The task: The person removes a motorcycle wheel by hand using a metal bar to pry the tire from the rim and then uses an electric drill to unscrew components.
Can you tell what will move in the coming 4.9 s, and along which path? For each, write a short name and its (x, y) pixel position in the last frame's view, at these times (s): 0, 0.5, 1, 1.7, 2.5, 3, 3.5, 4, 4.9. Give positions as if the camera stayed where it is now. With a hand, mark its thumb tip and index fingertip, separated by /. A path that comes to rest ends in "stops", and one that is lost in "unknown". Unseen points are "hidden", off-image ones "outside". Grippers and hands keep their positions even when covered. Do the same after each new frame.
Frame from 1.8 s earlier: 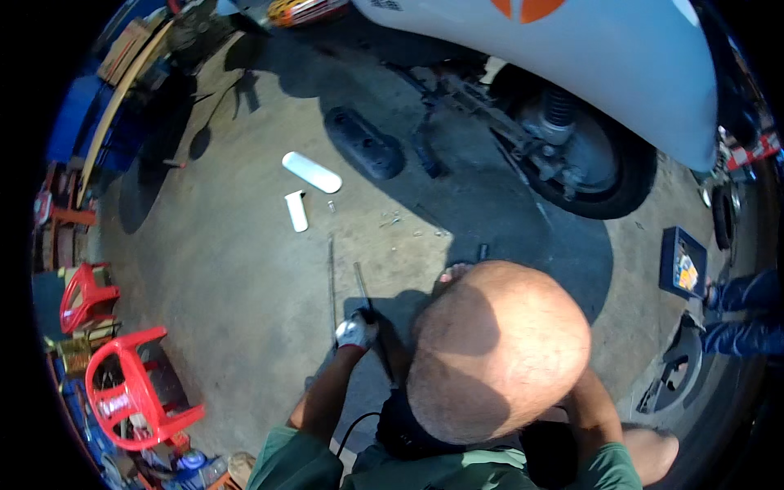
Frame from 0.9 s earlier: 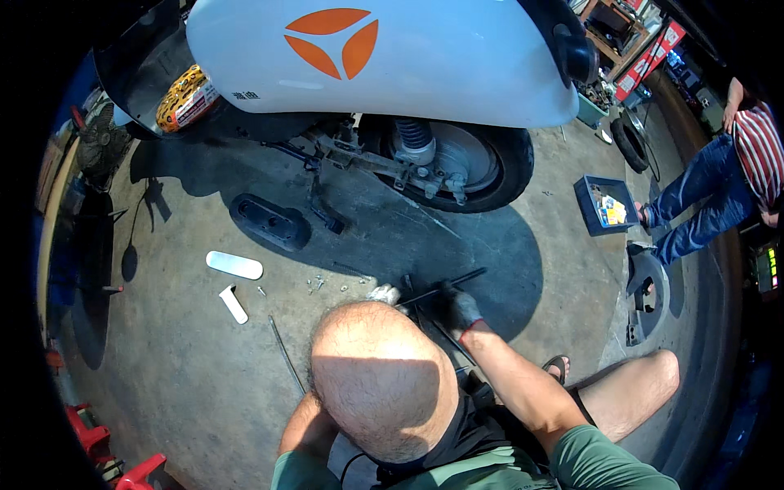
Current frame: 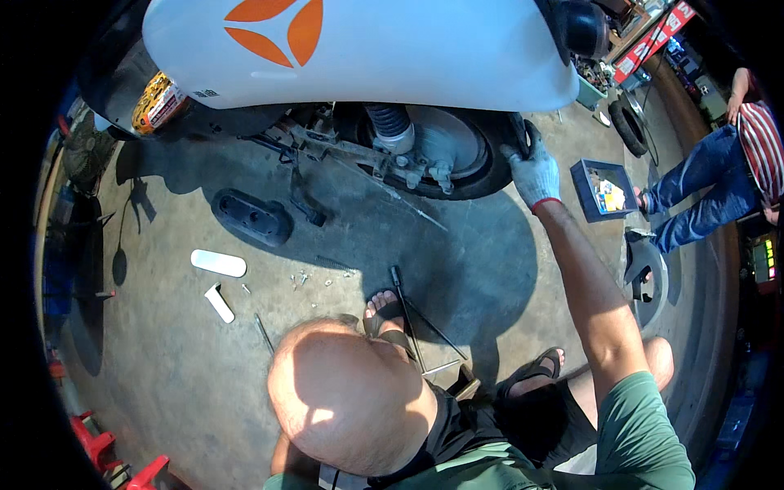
long metal tire pry bar: (523, 145) (520, 235) (534, 174) (511, 224) (509, 182) (510, 206) (533, 177) (502, 127) (506, 115)
black rubber scooter tire: (496, 169) (503, 166) (501, 166) (489, 160) (483, 132) (495, 129) (488, 133) (502, 127) (507, 138)
silver wheel rim: (443, 145) (449, 144) (447, 144) (438, 151) (454, 152) (481, 141) (472, 115) (475, 111) (480, 111)
left hand: (349, 351)/(344, 349) (352, 359)/(348, 358) (355, 361)/(350, 360) (245, 340)/(242, 333) (489, 219)/(486, 204) (506, 224)/(507, 213) (484, 191)/(466, 187) (506, 174)/(473, 178) (512, 163)/(478, 174)
right hand: (512, 147)/(529, 125) (512, 199)/(511, 199) (517, 146)/(532, 129) (511, 185)/(510, 200) (507, 166)/(511, 155) (516, 178)/(502, 184) (560, 159)/(544, 152) (524, 116)/(513, 108) (514, 98)/(506, 97)

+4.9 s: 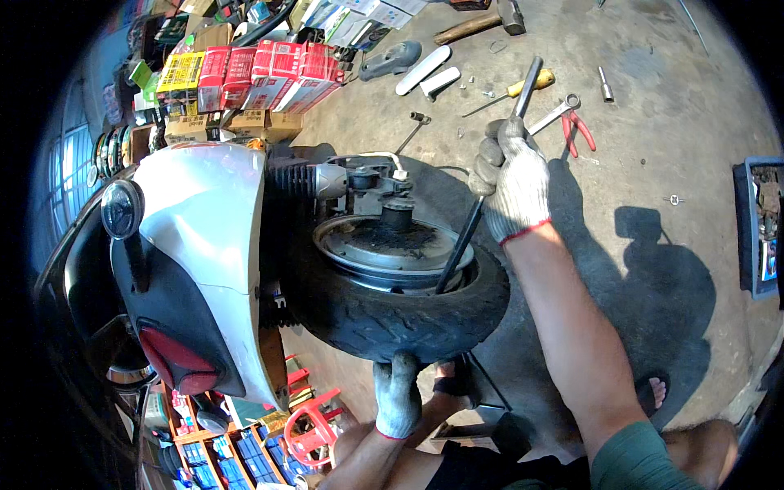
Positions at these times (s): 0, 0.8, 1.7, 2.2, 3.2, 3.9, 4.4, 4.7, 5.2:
long metal tire pry bar: (491, 181) (493, 197) (542, 211) (548, 320) (495, 369) (497, 364) (495, 362) (511, 357) (528, 326)
black rubber scooter tire: (392, 323) (393, 324) (397, 320) (394, 330) (384, 332) (391, 306) stops
silver wheel rim: (392, 251) (394, 254) (385, 265) (390, 266) (390, 270) stops
left hand: (402, 353)/(410, 330) (397, 353)/(401, 325) (400, 349)/(412, 328) (398, 361)/(403, 341) (388, 369)/(387, 347) (442, 376)/(452, 362) (476, 297)/(485, 279) (476, 294)/(485, 277) (478, 288)/(484, 273)
right hand: (512, 116)/(492, 129) (511, 137)/(499, 154) (599, 127)/(607, 142) (610, 331)/(601, 325) (527, 418)/(523, 417) (512, 416)/(511, 417) (517, 415)/(517, 416) (549, 408)/(554, 403) (591, 352)/(598, 342)

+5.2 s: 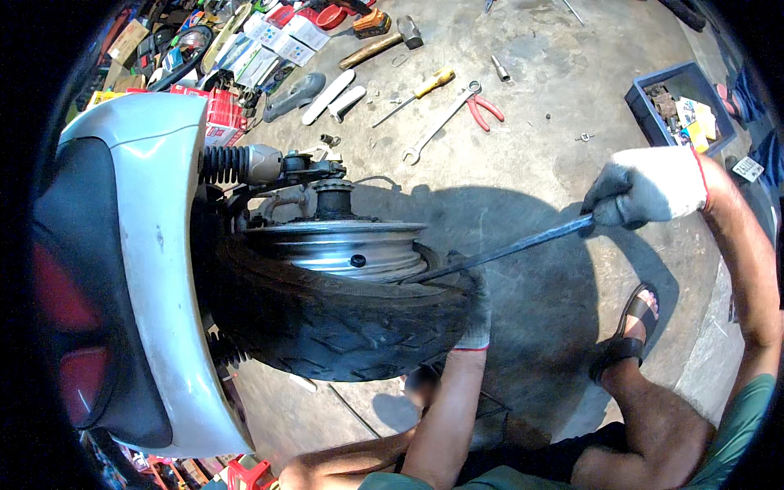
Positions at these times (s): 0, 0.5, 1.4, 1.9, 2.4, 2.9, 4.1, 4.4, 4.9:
long metal tire pry bar: (521, 245) (491, 213) (506, 218) (514, 308) (486, 327) (476, 337) (454, 354) (478, 334) (520, 266)
right hand: (597, 222)/(592, 226) (551, 162)/(552, 150) (578, 195)/(571, 165) (575, 328)/(570, 335) (546, 367)/(556, 366) (536, 380)/(540, 376) (491, 412)/(486, 409) (534, 378)/(537, 372) (591, 276)/(588, 269)

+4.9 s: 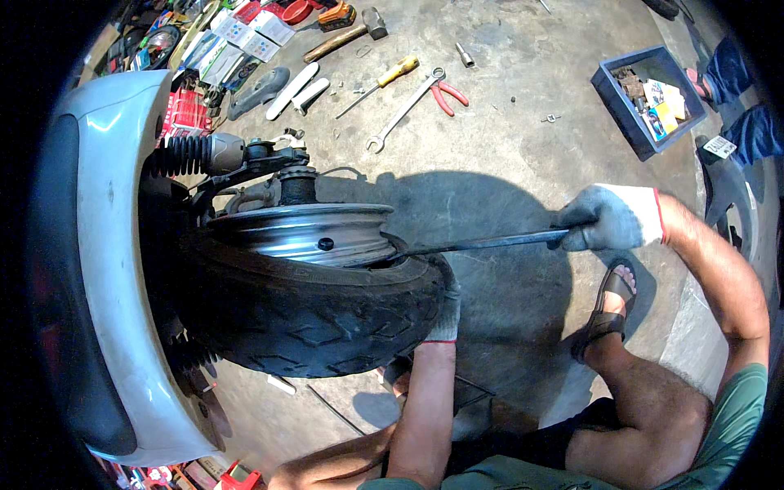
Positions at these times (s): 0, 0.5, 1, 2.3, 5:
long metal tire pry bar: (490, 243) (482, 234) (467, 228) (449, 307) (426, 327)
black rubber scooter tire: (309, 318) (305, 317) (304, 318) (303, 334) hidden
right hand: (565, 248)/(560, 242) (549, 229)/(536, 223) (527, 217)/(515, 213) (500, 338)/(505, 357) (449, 348)/(464, 365)

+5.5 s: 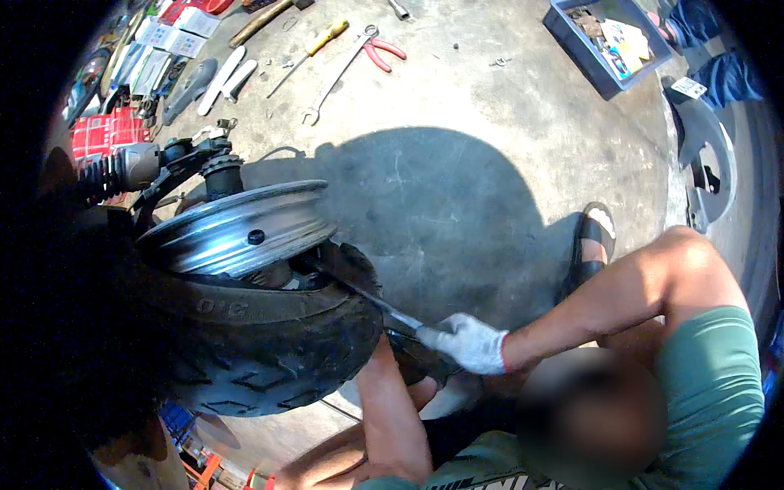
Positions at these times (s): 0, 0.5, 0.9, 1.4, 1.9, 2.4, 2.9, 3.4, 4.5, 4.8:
long metal tire pry bar: (390, 310) (445, 225) (444, 232) (437, 204) (414, 248) (397, 287) (395, 309) (435, 234) (400, 269) (389, 292)
black rubber scooter tire: hidden hidden (266, 310) (280, 313) (281, 336) (272, 359) (264, 357) (271, 320) (272, 347) (268, 353)
right hand: (420, 332)/(444, 346) (504, 231)/(505, 219) (520, 224)/(513, 216) (521, 189)/(511, 187) (463, 256)/(477, 274) (442, 311)/(452, 321) (428, 336)/(433, 345) (502, 245)/(509, 247) (439, 288)/(455, 297) (424, 317)/(437, 325)

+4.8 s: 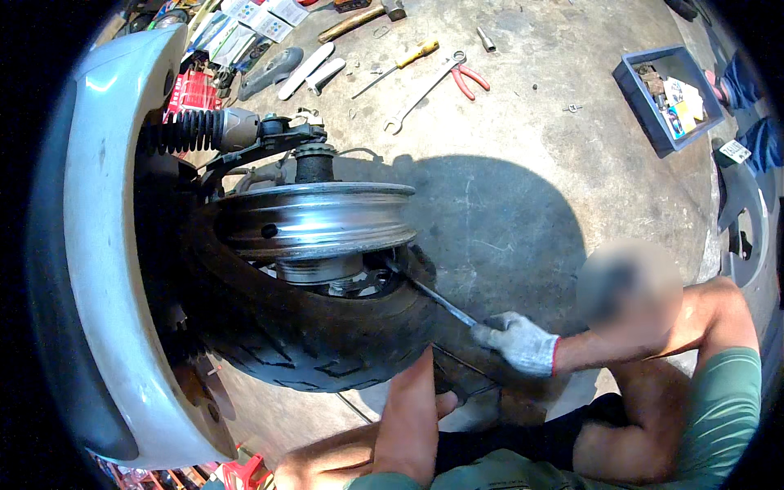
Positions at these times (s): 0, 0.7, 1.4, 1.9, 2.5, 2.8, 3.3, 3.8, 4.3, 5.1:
long metal tire pry bar: (443, 303) (494, 248) (471, 238) (447, 299) (488, 275) (546, 248) (533, 235) (529, 240) (541, 222) (495, 310)
black rubber scooter tire: (309, 337) (349, 316) (328, 312) (312, 340) (339, 323) (327, 316) (329, 312) (334, 312) (344, 334) (344, 334)
left hand: (377, 280)/(379, 260) (415, 255)/(424, 231) (392, 241)/(394, 221) (380, 279)/(382, 260) (392, 261)/(395, 241) (406, 253)/(408, 237) (393, 234)/(396, 217) (409, 254)/(412, 235) (446, 281)/(464, 277) (226, 469)/(231, 441)
right hand: (471, 331)/(478, 342) (565, 266)/(559, 264) (508, 243)/(513, 242) (473, 317)/(483, 332) (520, 298)/(529, 321) (572, 278)/(575, 294) (564, 267)/(570, 283) (567, 275)/(569, 288) (576, 251)/(575, 243) (628, 256)/(617, 241)

